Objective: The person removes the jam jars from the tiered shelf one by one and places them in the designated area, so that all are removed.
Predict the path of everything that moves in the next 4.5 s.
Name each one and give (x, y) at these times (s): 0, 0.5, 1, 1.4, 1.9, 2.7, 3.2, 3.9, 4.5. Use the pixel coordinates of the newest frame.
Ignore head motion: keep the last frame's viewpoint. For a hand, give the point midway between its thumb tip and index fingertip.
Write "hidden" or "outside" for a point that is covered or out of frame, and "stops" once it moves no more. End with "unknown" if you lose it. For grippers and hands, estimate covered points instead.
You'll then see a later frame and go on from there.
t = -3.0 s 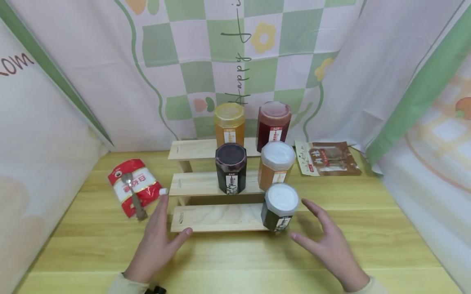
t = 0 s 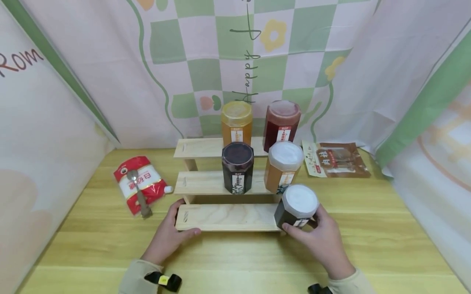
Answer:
dark jam jar with white lid: (296, 207) (305, 206) (318, 204) (331, 200) (341, 197) (350, 190) (359, 183) (363, 177) (362, 176)
right hand: (301, 212) (309, 209) (322, 206) (334, 203) (345, 199) (356, 190) (366, 182) (371, 176) (369, 175)

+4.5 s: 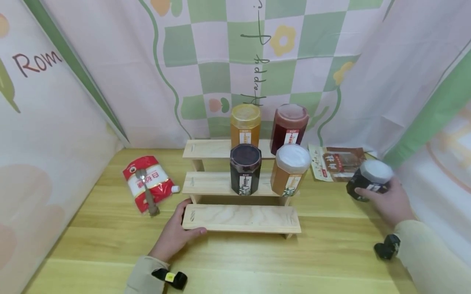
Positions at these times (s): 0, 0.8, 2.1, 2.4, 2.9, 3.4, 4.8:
right hand: (376, 180) (377, 181) (383, 174) (372, 171) (353, 169) (335, 169) (297, 174)

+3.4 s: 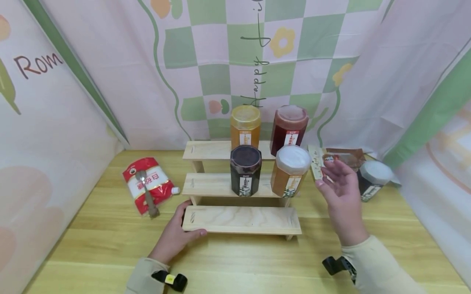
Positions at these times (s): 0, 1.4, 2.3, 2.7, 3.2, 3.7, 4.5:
orange jam jar with white lid: (291, 171) (291, 171) (296, 173) (303, 176) (312, 178) (324, 179) (336, 192)
right hand: (335, 170) (297, 175) (301, 176) (307, 178) (314, 179) (326, 180) (340, 191)

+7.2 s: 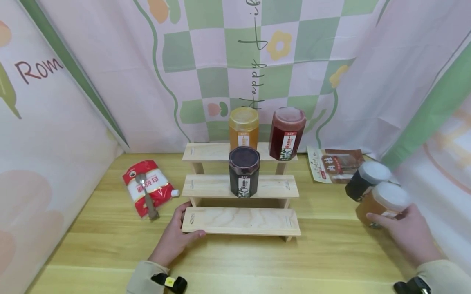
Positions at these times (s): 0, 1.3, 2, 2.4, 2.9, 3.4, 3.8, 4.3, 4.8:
right hand: (387, 207) (401, 190) (377, 176) (357, 165) (339, 157) (324, 152) (313, 150) (298, 145) (293, 141)

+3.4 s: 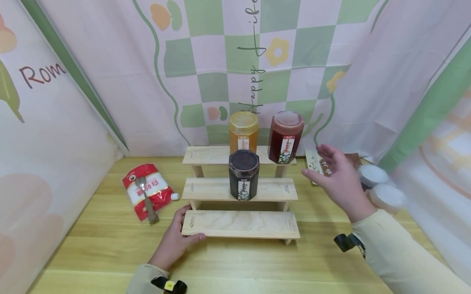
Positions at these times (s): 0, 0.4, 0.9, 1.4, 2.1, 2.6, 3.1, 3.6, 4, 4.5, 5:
red jam jar: (286, 137) (286, 137) (286, 137) (286, 137) (288, 139) (292, 142) (299, 149) (308, 158) (313, 165) (319, 173) (325, 181)
right hand: (322, 155) (311, 153) (296, 149) (292, 144) (293, 145) (296, 146) (303, 152) (310, 161) (314, 167) (319, 174) (327, 180)

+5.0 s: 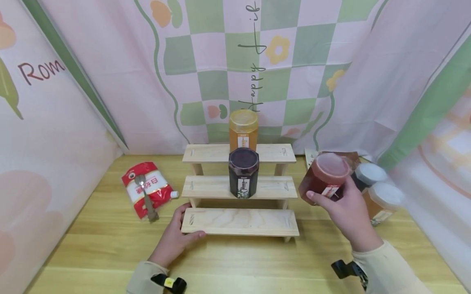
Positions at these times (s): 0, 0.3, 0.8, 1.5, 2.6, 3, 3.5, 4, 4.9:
red jam jar: (325, 179) (330, 184) (337, 195) (352, 204) (378, 220) (380, 225) (384, 228) (391, 230) (394, 230)
right hand: (327, 178) (332, 184) (340, 193) (355, 203) (380, 222) (385, 221) (388, 222) (396, 226) (400, 232)

